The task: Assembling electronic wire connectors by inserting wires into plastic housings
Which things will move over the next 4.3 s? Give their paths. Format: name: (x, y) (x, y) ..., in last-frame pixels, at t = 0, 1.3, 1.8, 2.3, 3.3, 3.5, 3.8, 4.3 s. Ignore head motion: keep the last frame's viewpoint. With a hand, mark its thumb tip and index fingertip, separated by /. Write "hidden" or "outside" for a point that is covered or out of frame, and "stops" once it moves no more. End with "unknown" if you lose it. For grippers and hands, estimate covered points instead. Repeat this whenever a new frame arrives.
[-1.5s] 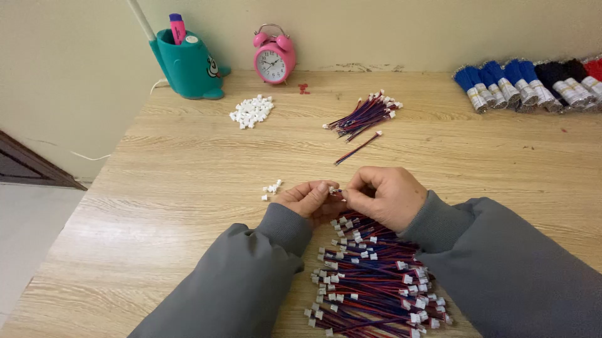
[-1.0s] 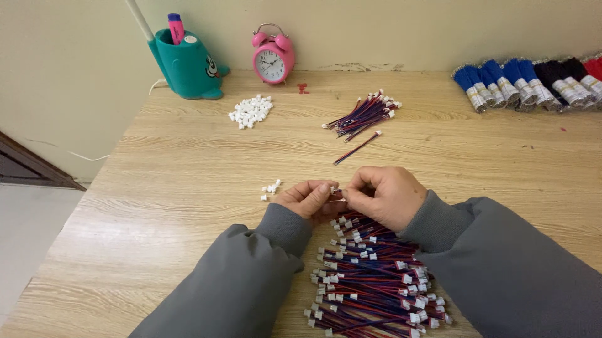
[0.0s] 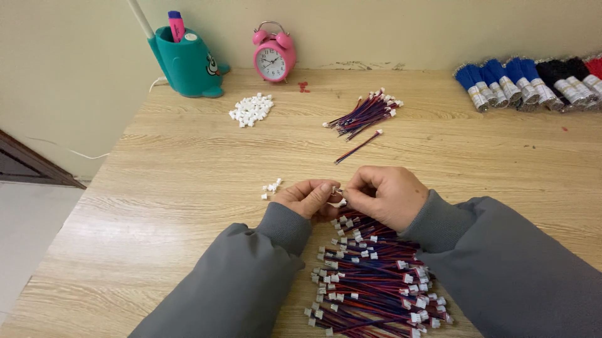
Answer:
left hand: (330, 184)/(336, 186) (329, 183)/(332, 186) (326, 181)/(328, 186) (334, 186)/(336, 190) (321, 179)/(318, 179) stops

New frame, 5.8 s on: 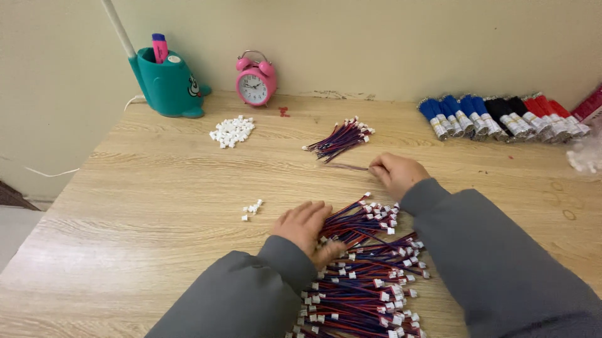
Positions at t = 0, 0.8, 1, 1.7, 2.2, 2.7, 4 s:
red and blue wire pair: (348, 167) (327, 200) (328, 211) (337, 194) (327, 210) (329, 205) (330, 205)
left hand: (343, 248)/(330, 205) (326, 215)/(320, 191) (327, 216)/(325, 211) (299, 202)/(300, 205) (318, 212)/(319, 212) (313, 207)/(314, 206) (238, 193)/(241, 185)
right hand: (374, 169)/(372, 168) (342, 204)/(342, 188) (334, 216)/(334, 202) (365, 193)/(365, 174) (330, 209)/(329, 211) (335, 203)/(335, 206) (336, 207)/(334, 208)

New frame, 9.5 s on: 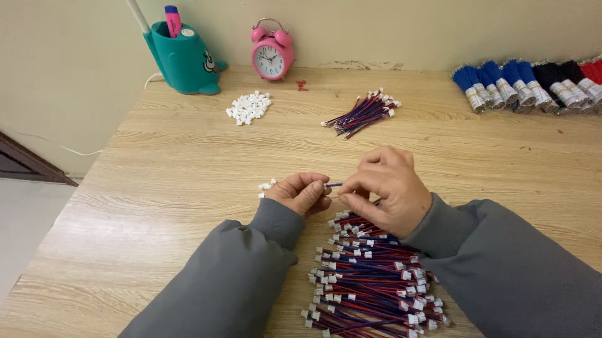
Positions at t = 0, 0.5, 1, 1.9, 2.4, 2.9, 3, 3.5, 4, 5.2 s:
red and blue wire pair: (340, 189) (342, 188) (341, 189) (357, 185) (365, 194) stops
red and blue wire pair: hidden hidden hidden hidden hidden (371, 130) (374, 133) (348, 177) (344, 188) (355, 172)
left hand: (321, 184)/(324, 179) (324, 187)/(328, 181) (325, 188)/(329, 184) (327, 189)/(328, 182) (335, 200)/(338, 193) (334, 197)/(336, 186) (328, 189)/(330, 174) (342, 193)/(337, 172) (346, 195)/(338, 179) (321, 187)/(323, 186)
right hand: (341, 197)/(344, 198) (347, 191)/(351, 192) (347, 190)/(351, 191) (367, 168)/(363, 160) (399, 122)/(390, 113) (392, 134)/(393, 124) (393, 140)/(393, 125) (357, 180)/(357, 159) (358, 187)/(358, 164) (385, 156)/(392, 140)

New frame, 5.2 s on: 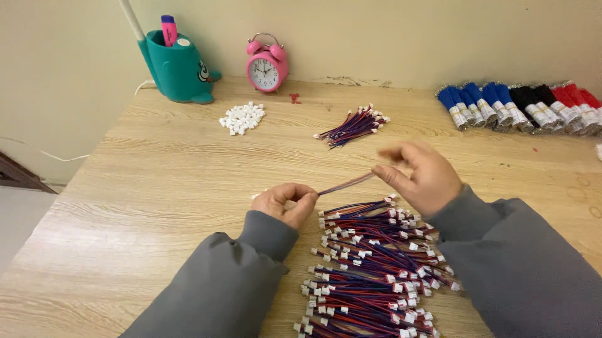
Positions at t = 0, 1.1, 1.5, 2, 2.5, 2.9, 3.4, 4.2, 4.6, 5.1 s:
red and blue wire pair: (346, 184) (334, 195) (335, 193) (333, 195) (334, 195) (333, 198) stops
left hand: (313, 198)/(314, 197) (320, 193)/(322, 195) (319, 193)/(322, 195) (321, 193)/(325, 194) (261, 194)/(263, 185) (269, 195)/(270, 191) (320, 204)/(316, 195) (319, 200)/(320, 191) stops
right hand: (375, 169)/(382, 154) (341, 194)/(338, 199) (342, 191)/(339, 189) (337, 196)/(334, 194) (341, 195)/(340, 197) (339, 199)/(337, 199) (339, 200)/(338, 202) stops

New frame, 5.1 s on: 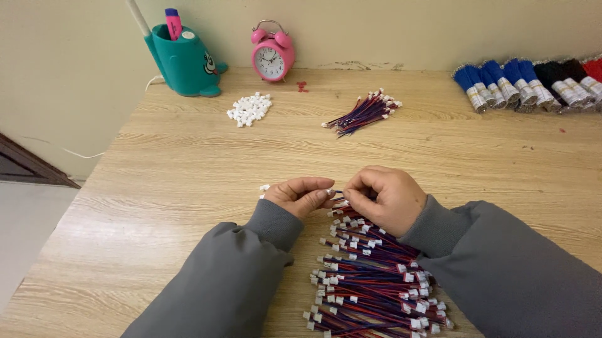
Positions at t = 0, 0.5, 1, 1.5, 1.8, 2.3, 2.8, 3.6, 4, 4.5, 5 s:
red and blue wire pair: (342, 192) (343, 193) (342, 195) (337, 189) (338, 188) (341, 188) (341, 188) (341, 190) (372, 191) stops
left hand: (327, 191)/(330, 181) (329, 192)/(332, 183) (331, 193)/(333, 184) (325, 188)/(326, 179) (324, 187)/(326, 179) (324, 188)/(327, 180) (326, 189)/(328, 182) (331, 191)/(332, 183) (336, 201)/(337, 189) (352, 218)/(352, 190) (342, 207)/(340, 186)
right hand: (346, 193)/(349, 196) (347, 192)/(352, 196) (345, 191)/(348, 197) (337, 195)/(336, 197) (339, 202)/(338, 200) (344, 191)/(349, 192) (346, 190)/(351, 192) (344, 190)/(348, 192) (407, 122)/(403, 119) (385, 123)/(382, 113) (399, 146)/(398, 142)

